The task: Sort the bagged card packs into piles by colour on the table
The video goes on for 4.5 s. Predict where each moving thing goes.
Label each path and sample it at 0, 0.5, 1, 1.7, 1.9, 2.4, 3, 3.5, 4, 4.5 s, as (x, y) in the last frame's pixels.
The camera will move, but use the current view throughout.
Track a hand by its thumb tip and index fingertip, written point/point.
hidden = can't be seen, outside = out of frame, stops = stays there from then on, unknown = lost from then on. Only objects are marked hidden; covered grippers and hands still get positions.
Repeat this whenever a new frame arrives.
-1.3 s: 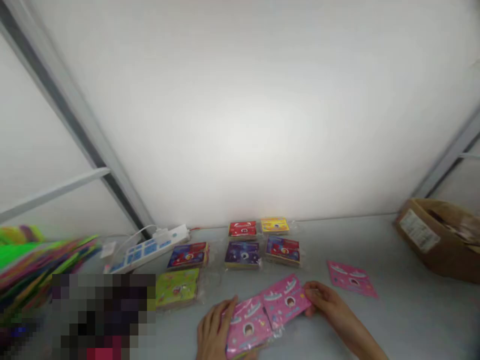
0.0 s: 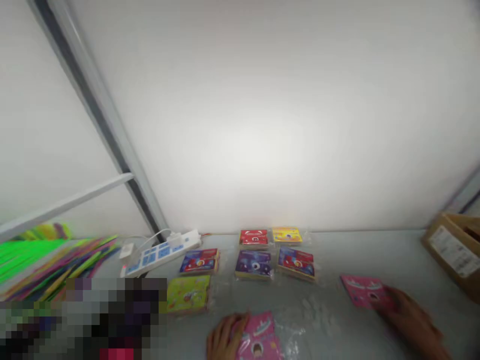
single pink card: (366, 292) (366, 287) (314, 324) (312, 314) (322, 331) (293, 315) (268, 342) hidden hidden hidden
right hand: (377, 298)/(381, 291) (382, 306)/(380, 311) (328, 331)/(329, 337) (326, 308)/(322, 319) (332, 317)/(332, 334) (310, 310)/(298, 309) (281, 344)/outside (334, 318)/(329, 300) (345, 330)/(342, 328) (304, 327)/(299, 326)

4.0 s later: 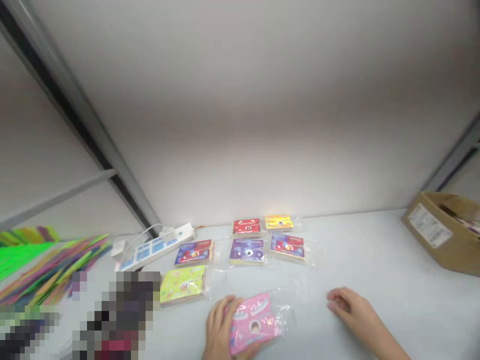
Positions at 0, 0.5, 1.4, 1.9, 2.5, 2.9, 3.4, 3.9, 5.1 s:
right hand: (331, 304)/(328, 302) (293, 304)/(289, 304) (320, 285)/(317, 287) (300, 298)/(293, 287) (324, 293)/(319, 285) (332, 287)/(331, 279) (303, 303)/(303, 304) (314, 297)/(311, 296) (307, 301)/(300, 285)

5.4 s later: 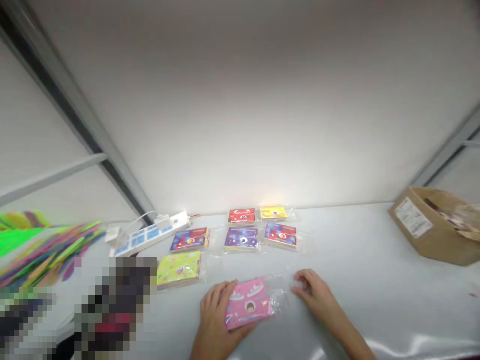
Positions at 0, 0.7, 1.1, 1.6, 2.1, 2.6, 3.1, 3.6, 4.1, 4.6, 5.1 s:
left hand: (250, 322)/(237, 284) (250, 323)/(237, 284) (244, 314)/(230, 282) (247, 319)/(234, 285) (248, 321)/(234, 285) (249, 324)/(234, 286) (249, 326)/(235, 286) (247, 323)/(232, 286) (248, 324)/(234, 286) (251, 331)/(237, 288) (251, 330)/(237, 287)
right hand: (297, 287)/(294, 284) (297, 286)/(293, 292) (298, 287)/(296, 290) (303, 277)/(299, 273) (301, 276)/(303, 279) (274, 282)/(274, 285) (288, 276)/(286, 261) (290, 275)/(286, 276) (295, 274)/(290, 276) (297, 270)/(294, 268) (297, 263)/(294, 264)

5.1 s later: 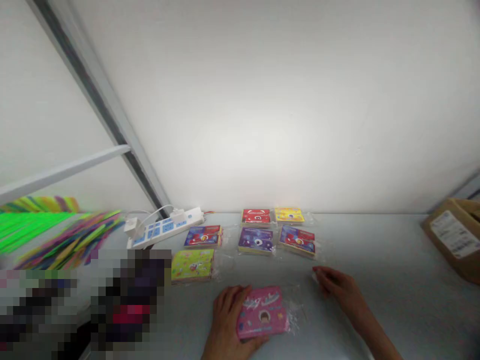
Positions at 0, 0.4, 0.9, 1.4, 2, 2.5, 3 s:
pink card pack in clear bag: (263, 312) (263, 311) (255, 303) (254, 300) (256, 302) (229, 301) (273, 313)
left hand: (265, 337)/(252, 289) (264, 334)/(252, 288) (255, 322)/(242, 283) (253, 315)/(239, 281) (258, 319)/(242, 282) (222, 334)/(214, 284) (274, 321)/(253, 283)
right hand: (317, 270)/(312, 271) (296, 303)/(286, 296) (322, 279)/(316, 269) (302, 293)/(296, 291) (301, 279)/(295, 277) (295, 280)/(287, 272) (292, 268)/(271, 250)

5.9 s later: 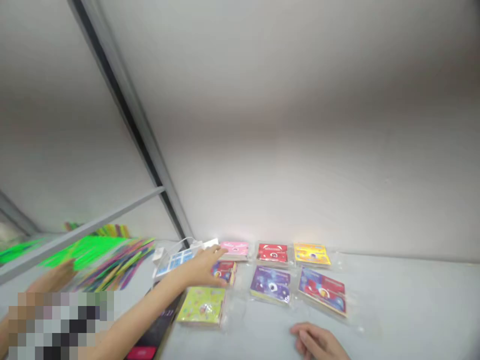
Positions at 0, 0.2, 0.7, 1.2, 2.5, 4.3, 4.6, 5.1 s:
lime green card pack: (202, 306) (206, 307) (209, 323) (224, 335) (295, 338) outside outside (279, 344)
clear plastic bag: hidden hidden hidden hidden (329, 353) outside hidden (395, 358)
left hand: (223, 285)/(230, 254) (199, 339)/(212, 295) (206, 349)/(216, 307) outside/(232, 310) outside/(302, 308) outside/(280, 296) outside/(318, 304) outside/(278, 313)

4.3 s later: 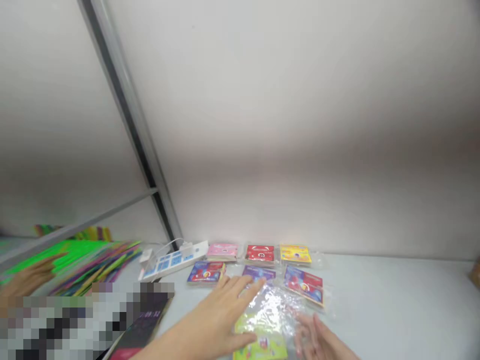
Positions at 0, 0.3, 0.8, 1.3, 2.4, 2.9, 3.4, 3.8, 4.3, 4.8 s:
lime green card pack: (260, 343) (263, 356) (265, 333) (263, 337) (201, 306) (198, 304) stops
clear plastic bag: (275, 312) (291, 339) (342, 304) (365, 288) stops
red and blue bagged card pack: (304, 285) (304, 285) (304, 285) (304, 285) (303, 286) (303, 287) (274, 315) (280, 305) (275, 290) (272, 291)
left hand: (252, 345)/(267, 286) (291, 353)/(299, 293) outside/(264, 308) outside/(269, 313) (193, 332)/(216, 288) unknown

